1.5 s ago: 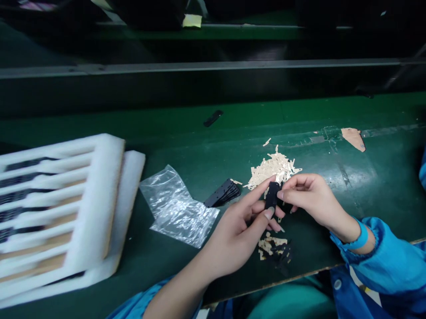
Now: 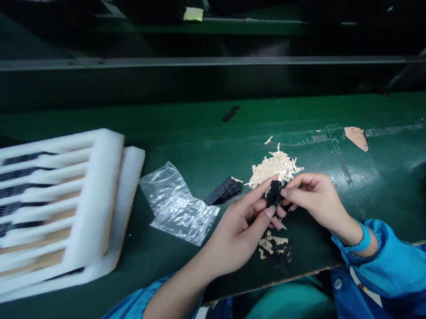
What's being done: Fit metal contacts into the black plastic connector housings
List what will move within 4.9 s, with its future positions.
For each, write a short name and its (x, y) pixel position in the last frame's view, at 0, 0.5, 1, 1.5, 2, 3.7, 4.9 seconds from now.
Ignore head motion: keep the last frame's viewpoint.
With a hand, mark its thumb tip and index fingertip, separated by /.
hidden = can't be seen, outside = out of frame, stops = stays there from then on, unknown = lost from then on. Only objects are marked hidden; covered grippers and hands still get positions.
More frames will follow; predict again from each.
left hand: (274, 209)/(277, 177) (274, 210)/(277, 178) (275, 211)/(278, 178) (274, 211)/(278, 178) (275, 211)/(278, 178) (268, 197)/(282, 180) (273, 198)/(280, 185)
right hand: (280, 194)/(286, 198) (279, 194)/(285, 199) (281, 197)/(286, 198) (278, 195)/(284, 198) (280, 196)/(286, 198) (273, 203)/(279, 201) (277, 194)/(280, 196)

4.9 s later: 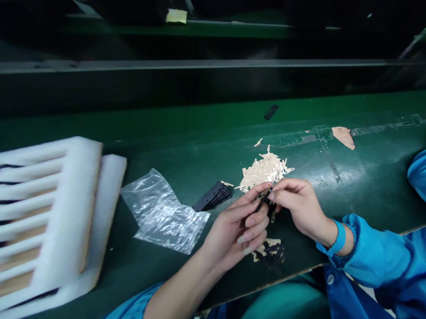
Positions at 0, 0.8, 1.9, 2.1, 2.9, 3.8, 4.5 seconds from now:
black plastic connector housing: (265, 203) (249, 198) (250, 198) (250, 198) (247, 202) (250, 203) (253, 202)
left hand: (263, 200)/(270, 187) (253, 193)/(257, 181) (253, 198)/(261, 183) (254, 198)/(261, 184) (257, 196)/(266, 188) (261, 198)/(271, 191) (265, 199)/(270, 206)
right hand: (266, 196)/(270, 198) (269, 195)/(272, 195) (271, 196)/(273, 198) (271, 197)/(273, 199) (262, 205)/(273, 205) (273, 189)/(279, 193) (271, 198)/(268, 195)

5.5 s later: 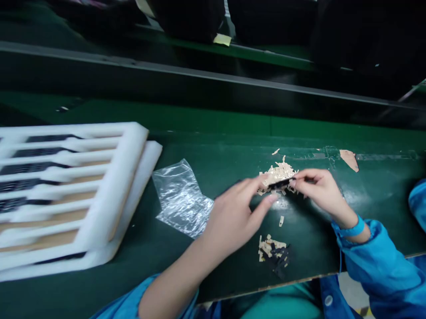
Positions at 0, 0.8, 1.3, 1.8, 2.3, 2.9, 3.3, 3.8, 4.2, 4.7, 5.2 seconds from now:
black plastic connector housing: (282, 183) (312, 130) stops
small black flexible contact strip: hidden (275, 237) (282, 224) (281, 220) (286, 219) (282, 200) (283, 193) (282, 196) (283, 195) (283, 197) (286, 192)
left hand: (270, 192)/(267, 182) (269, 239)/(267, 237) (280, 225)/(278, 233) (272, 229)/(270, 234) (269, 204)/(271, 209) (277, 188)/(277, 193) (274, 193)/(284, 193) (270, 198)/(279, 198) (272, 197)/(281, 197) (271, 199)/(279, 203) (278, 196)/(285, 199)
right hand: (291, 178)/(291, 178) (280, 235)/(280, 237) (281, 224)/(287, 222) (285, 220)/(289, 222) (286, 217)/(283, 213) (287, 202)/(283, 208) (285, 192)/(284, 199) (286, 195)/(283, 202) (287, 194)/(287, 201) (287, 199)/(286, 207) (291, 194)/(294, 201)

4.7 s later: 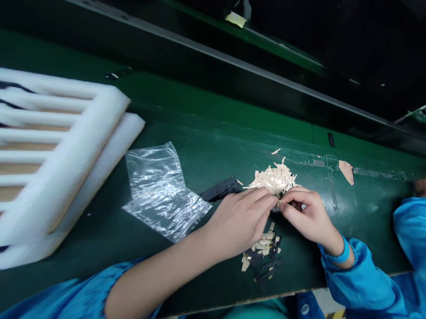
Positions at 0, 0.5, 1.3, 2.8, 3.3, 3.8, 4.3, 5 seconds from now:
left hand: (266, 204)/(272, 209) (274, 202)/(280, 206) (271, 204)/(273, 212) (268, 198)/(278, 197) (270, 206)/(274, 209) (276, 208)/(276, 204) (288, 214)/(267, 224) (231, 173)/(227, 178)
right hand: (282, 206)/(280, 215) (288, 202)/(290, 210) (282, 204)/(277, 213) (281, 200)/(273, 208) (276, 205)/(277, 203) (279, 206)/(280, 209) (275, 220)/(276, 219) (276, 208)/(275, 209)

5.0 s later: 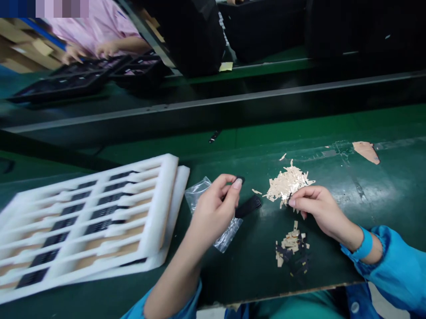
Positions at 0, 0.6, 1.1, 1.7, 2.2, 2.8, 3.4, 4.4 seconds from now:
black plastic connector housing: (236, 182) (283, 202) stops
left hand: (246, 185)/(247, 189) (286, 211)/(286, 189) (287, 215)/(287, 188) stops

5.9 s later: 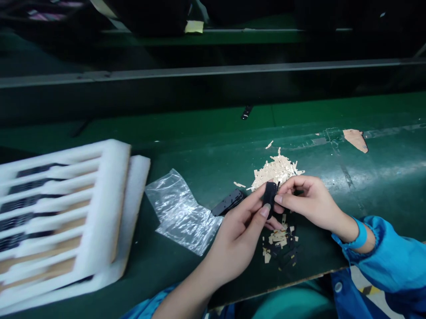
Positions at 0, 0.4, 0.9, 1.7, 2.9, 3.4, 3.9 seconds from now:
black plastic connector housing: (269, 197) (272, 199) (268, 199) (271, 203) (270, 203) (281, 150) (304, 103)
left hand: (271, 206)/(274, 180) (270, 209)/(275, 185) (268, 198)/(280, 189) (270, 201)/(275, 193) (269, 203)/(272, 188) (258, 192)/(250, 164) (285, 241)/(290, 232)
right hand: (273, 199)/(279, 202) (273, 199)/(283, 204) (271, 207)/(281, 203) (282, 197)/(288, 198) (274, 203)/(279, 193) (292, 152)/(294, 147) (289, 216)/(285, 213)

